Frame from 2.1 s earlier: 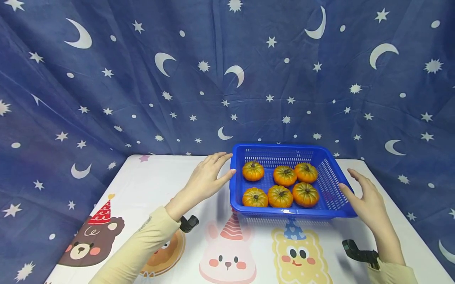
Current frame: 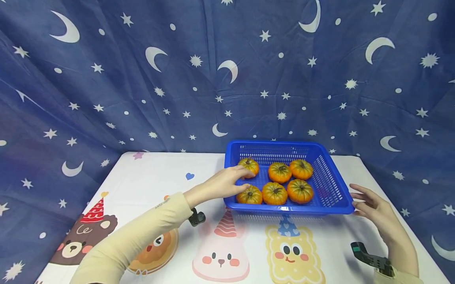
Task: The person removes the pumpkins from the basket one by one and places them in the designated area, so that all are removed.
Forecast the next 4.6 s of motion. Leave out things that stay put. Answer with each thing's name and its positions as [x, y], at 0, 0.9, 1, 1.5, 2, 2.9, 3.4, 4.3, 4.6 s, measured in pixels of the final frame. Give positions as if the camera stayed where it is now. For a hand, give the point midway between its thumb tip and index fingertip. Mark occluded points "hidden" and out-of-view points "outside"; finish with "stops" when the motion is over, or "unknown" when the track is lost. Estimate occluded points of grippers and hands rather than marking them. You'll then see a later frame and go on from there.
small orange pumpkin: [250, 196] [250, 196] [250, 196] [250, 196] [252, 197] [252, 195] [253, 192] [244, 179] [238, 176]
left hand: [251, 181] [252, 193] [252, 194] [252, 197] [251, 195] [251, 189] [252, 184] [242, 171] [236, 168]

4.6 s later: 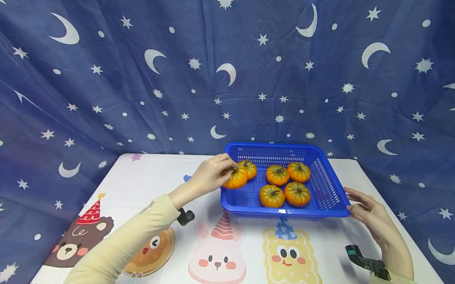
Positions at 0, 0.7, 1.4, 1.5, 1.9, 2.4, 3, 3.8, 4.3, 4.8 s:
small orange pumpkin: [235, 177] [218, 170] [207, 167] [207, 167] [203, 167] [203, 171] stops
left hand: [233, 170] [216, 164] [206, 162] [205, 161] [202, 162] [203, 165] [202, 167] [209, 162] [224, 161] [245, 164]

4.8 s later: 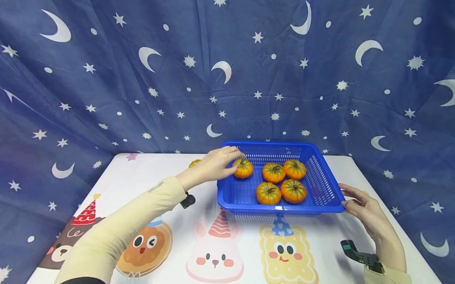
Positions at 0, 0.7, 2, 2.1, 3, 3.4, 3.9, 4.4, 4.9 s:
small orange pumpkin: [268, 193] [268, 193] [268, 193] [268, 193] [270, 195] [269, 194] [269, 186] [263, 178] [251, 173]
left hand: [241, 162] [269, 173] [274, 189] [272, 190] [269, 197] [269, 195] [269, 185] [263, 179] [253, 174]

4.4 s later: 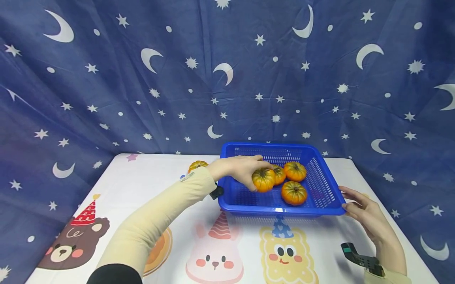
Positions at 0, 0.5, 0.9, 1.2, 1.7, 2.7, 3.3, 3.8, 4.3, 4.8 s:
small orange pumpkin: [264, 179] [252, 174] [240, 170] [232, 167] [215, 164] [183, 160] [179, 164] [178, 168] stops
left hand: [264, 180] [254, 176] [242, 171] [235, 168] [217, 165] [186, 160] [180, 163] [179, 166] stops

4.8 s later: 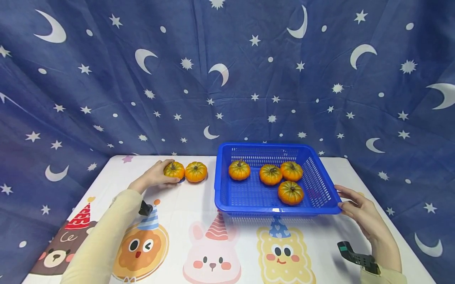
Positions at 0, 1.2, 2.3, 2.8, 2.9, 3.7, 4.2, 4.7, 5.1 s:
left hand: [176, 170] [176, 161] [201, 154] [225, 151] [230, 151] [266, 153] [284, 160] [299, 167] [301, 171]

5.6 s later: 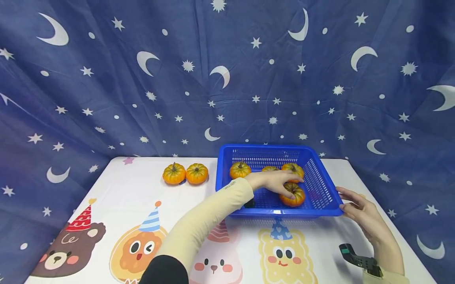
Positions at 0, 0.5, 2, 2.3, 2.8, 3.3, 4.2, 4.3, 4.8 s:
small orange pumpkin: [292, 196] [293, 195] [294, 192] [294, 187] [287, 179] [281, 176] [267, 175] [265, 175] [248, 172]
left hand: [298, 190] [296, 193] [294, 192] [293, 186] [287, 179] [283, 177] [269, 175] [266, 175] [249, 172]

